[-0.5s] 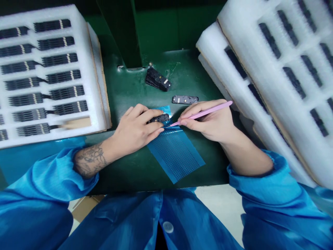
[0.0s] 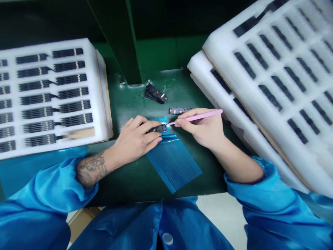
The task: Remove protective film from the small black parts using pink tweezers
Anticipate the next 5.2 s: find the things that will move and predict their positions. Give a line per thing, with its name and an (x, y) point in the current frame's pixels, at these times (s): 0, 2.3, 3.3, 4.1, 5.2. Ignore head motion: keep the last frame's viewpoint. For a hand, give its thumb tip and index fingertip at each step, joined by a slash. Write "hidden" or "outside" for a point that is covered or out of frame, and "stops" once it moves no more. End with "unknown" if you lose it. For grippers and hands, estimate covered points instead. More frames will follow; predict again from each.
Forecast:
pink tweezers: (196, 117) (190, 121) (217, 120) (195, 126) (192, 127)
right hand: (175, 121)/(178, 119) (186, 130)/(180, 129) (212, 116)/(187, 106) (178, 134)/(175, 131) (170, 136)/(171, 131)

